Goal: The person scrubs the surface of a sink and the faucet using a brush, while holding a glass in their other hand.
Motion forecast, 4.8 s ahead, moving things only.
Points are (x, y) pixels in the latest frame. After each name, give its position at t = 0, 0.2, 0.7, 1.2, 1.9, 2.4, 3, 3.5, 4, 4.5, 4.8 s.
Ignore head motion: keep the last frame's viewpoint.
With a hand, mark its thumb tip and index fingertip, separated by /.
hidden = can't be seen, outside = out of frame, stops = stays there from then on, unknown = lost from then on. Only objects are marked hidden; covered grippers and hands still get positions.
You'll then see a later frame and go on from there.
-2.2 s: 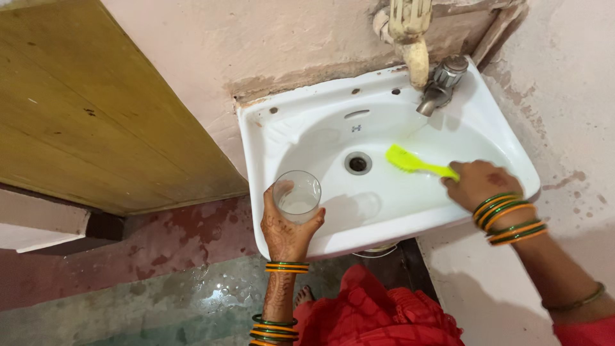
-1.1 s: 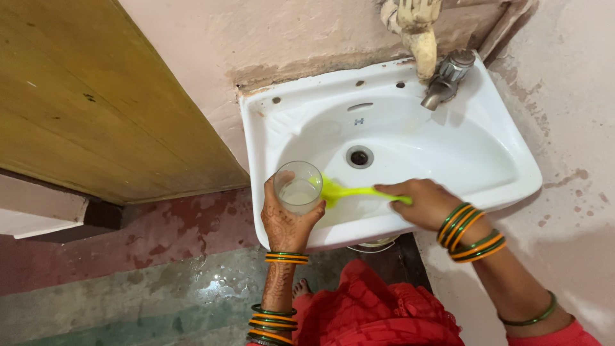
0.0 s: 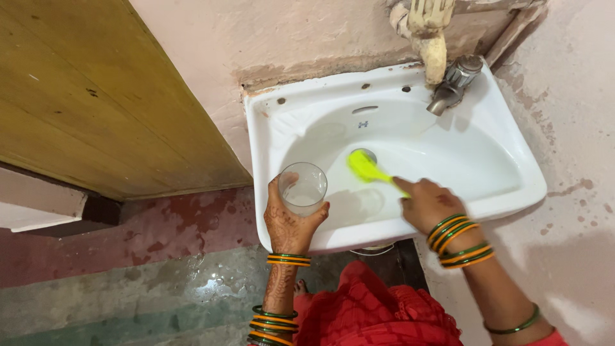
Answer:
neon yellow scrub brush: (381, 176) (346, 190) (485, 169) (429, 162) (347, 195) (414, 181) (426, 177) (346, 210) (389, 195) (397, 200) (424, 189)
clear drinking glass: (303, 188) (303, 188) (304, 187) (301, 187) (300, 188) (303, 191) (304, 189) (284, 172) (296, 179) (304, 185) (301, 186)
left hand: (328, 206)/(291, 176) (327, 206)/(291, 176) (328, 207)/(292, 175) (327, 206)/(290, 176) (325, 206)/(290, 175) (327, 210)/(291, 179) (327, 209)/(292, 179) (316, 190)/(274, 159) (325, 199)/(285, 168) (329, 204)/(292, 173) (328, 207)/(292, 176)
right hand: (402, 202)/(392, 178) (380, 212)/(366, 190) (526, 200)/(517, 177) (458, 185)/(446, 163) (385, 215)/(368, 197) (448, 203)/(431, 183) (458, 202)/(443, 178) (385, 227)/(363, 206) (434, 208)/(407, 191) (445, 223)/(418, 199) (465, 216)/(443, 193)

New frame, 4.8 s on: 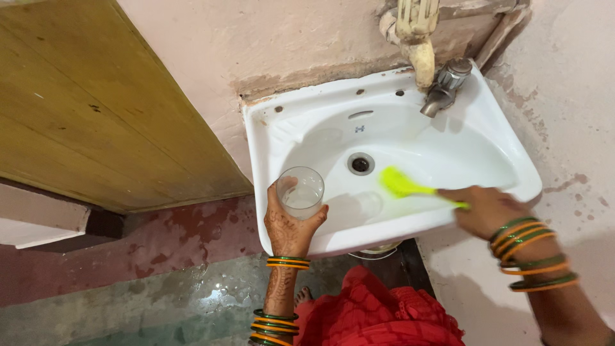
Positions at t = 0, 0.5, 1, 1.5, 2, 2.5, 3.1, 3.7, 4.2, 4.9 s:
neon yellow scrub brush: (421, 189) (522, 163) (525, 151) (503, 125) (511, 102) (507, 125) (466, 155) (319, 161) (311, 148) (299, 141)
right hand: (463, 215)/(440, 193) (550, 196)/(559, 181) (547, 184)/(548, 173) (530, 161)/(532, 150) (527, 134)/(532, 116) (519, 161)/(526, 144) (465, 212)/(461, 182) (362, 203)/(341, 159) (336, 178)/(327, 157) (324, 172)/(312, 150)

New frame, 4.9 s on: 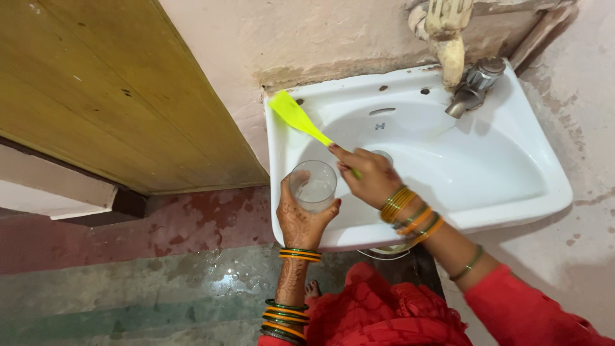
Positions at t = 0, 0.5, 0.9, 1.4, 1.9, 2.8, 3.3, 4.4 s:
neon yellow scrub brush: (316, 134) (297, 117) (335, 140) (325, 134) (305, 119) (322, 140) (370, 138) (325, 135)
clear drinking glass: (313, 185) (307, 187) (309, 185) (284, 128) (272, 127) (274, 124) (277, 124) (298, 101)
left hand: (339, 203)/(304, 174) (336, 204)/(302, 176) (337, 203)/(302, 174) (317, 145)/(273, 118) (304, 141)/(261, 116) (303, 139)/(261, 112) (305, 141)/(264, 111) (314, 128)/(280, 90)
right hand: (339, 166)/(329, 144) (328, 157)/(313, 132) (364, 170)/(350, 149) (355, 168)/(342, 147) (329, 156)/(317, 133) (352, 175)/(339, 153) (388, 174)/(379, 152) (348, 159)/(336, 138)

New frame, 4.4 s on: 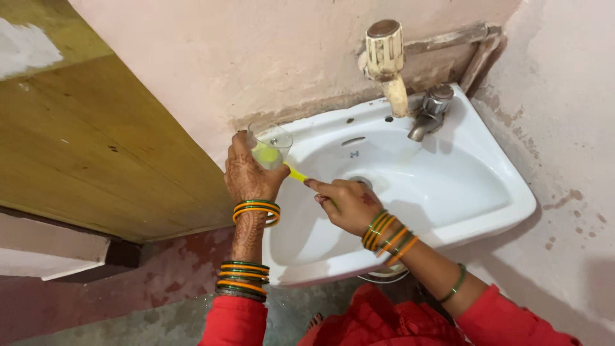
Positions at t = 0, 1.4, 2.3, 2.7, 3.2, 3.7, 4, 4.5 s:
neon yellow scrub brush: (296, 175) (298, 168) (356, 151) (297, 162) (399, 132) (369, 142) (393, 138) (406, 137)
clear drinking glass: (268, 146) (238, 156) (263, 146) (262, 133) (280, 141) (301, 143) stops
left hand: (286, 169)/(250, 138) (253, 178)/(220, 141) (280, 169)/(248, 127) (283, 157)/(244, 119) (297, 164)/(260, 122) (315, 167)/(286, 125) (321, 170)/(293, 127) (322, 167)/(289, 126)
right hand: (321, 195)/(307, 177) (325, 195)/(312, 177) (381, 177)/(368, 161) (327, 192)/(313, 173) (413, 166)/(408, 147) (380, 186)/(376, 162) (399, 175)/(403, 155) (404, 175)/(407, 152)

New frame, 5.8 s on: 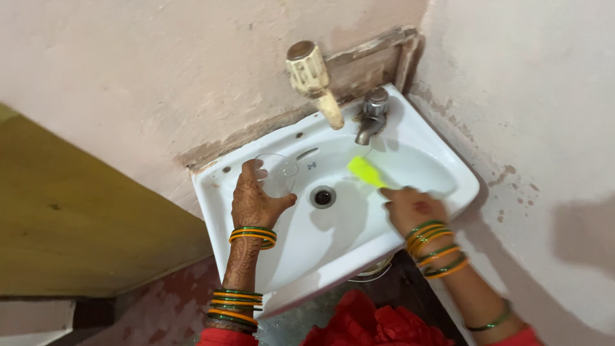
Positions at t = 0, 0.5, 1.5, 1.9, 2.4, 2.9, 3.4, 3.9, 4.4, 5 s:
neon yellow scrub brush: (377, 181) (369, 184) (398, 187) (328, 234) (364, 216) (404, 185) (423, 192) (430, 185) (357, 203) (357, 201)
clear drinking glass: (275, 176) (280, 200) (266, 242) (263, 244) (273, 236) (335, 190) (343, 182) (314, 180) (264, 198) (270, 202)
left hand: (295, 200)/(260, 164) (299, 222)/(264, 188) (292, 256)/(251, 232) (290, 258)/(250, 236) (293, 254)/(254, 223) (329, 212)/(323, 173) (376, 182)/(375, 140) (326, 202)/(297, 161) (279, 225)/(246, 184) (285, 230)/(251, 190)
right hand: (389, 204)/(381, 193) (392, 187)/(381, 182) (417, 194)/(406, 183) (354, 242)/(342, 232) (389, 230)/(375, 217) (427, 199)/(410, 186) (453, 208)/(433, 195) (464, 190)/(438, 180) (387, 204)/(370, 199) (376, 201)/(362, 196)

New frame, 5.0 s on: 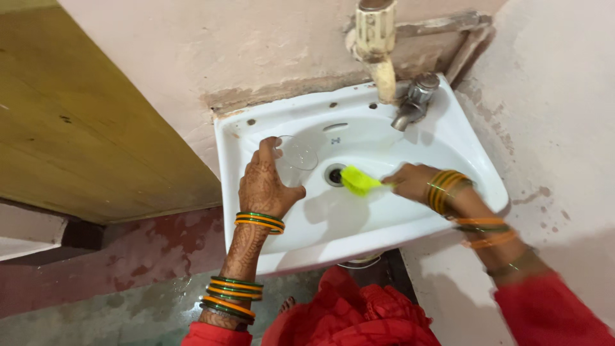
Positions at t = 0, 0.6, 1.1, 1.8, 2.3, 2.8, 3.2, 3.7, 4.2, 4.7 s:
neon yellow scrub brush: (375, 184) (348, 214) (489, 187) (454, 177) (465, 187) (381, 177) (381, 178) (334, 208) (333, 203) (387, 188)
clear drinking glass: (294, 160) (302, 162) (309, 162) (314, 167) (314, 175) (308, 171) (303, 171) (278, 160) (273, 166) (284, 175)
left hand: (302, 192)/(277, 142) (309, 191)/(286, 140) (314, 195)/(294, 141) (317, 199)/(298, 145) (319, 206)/(298, 152) (315, 201)/(294, 150) (309, 200)/(287, 150) (287, 193)/(258, 140) (281, 198)/(251, 147) (289, 207)/(264, 154)
right hand: (396, 188)/(381, 180) (377, 215)/(356, 209) (534, 201)/(503, 190) (495, 198)/(464, 186) (505, 210)/(472, 187) (406, 188)/(387, 177) (412, 187)/(394, 176) (365, 214)/(344, 204) (360, 212)/(343, 196) (406, 202)/(386, 186)

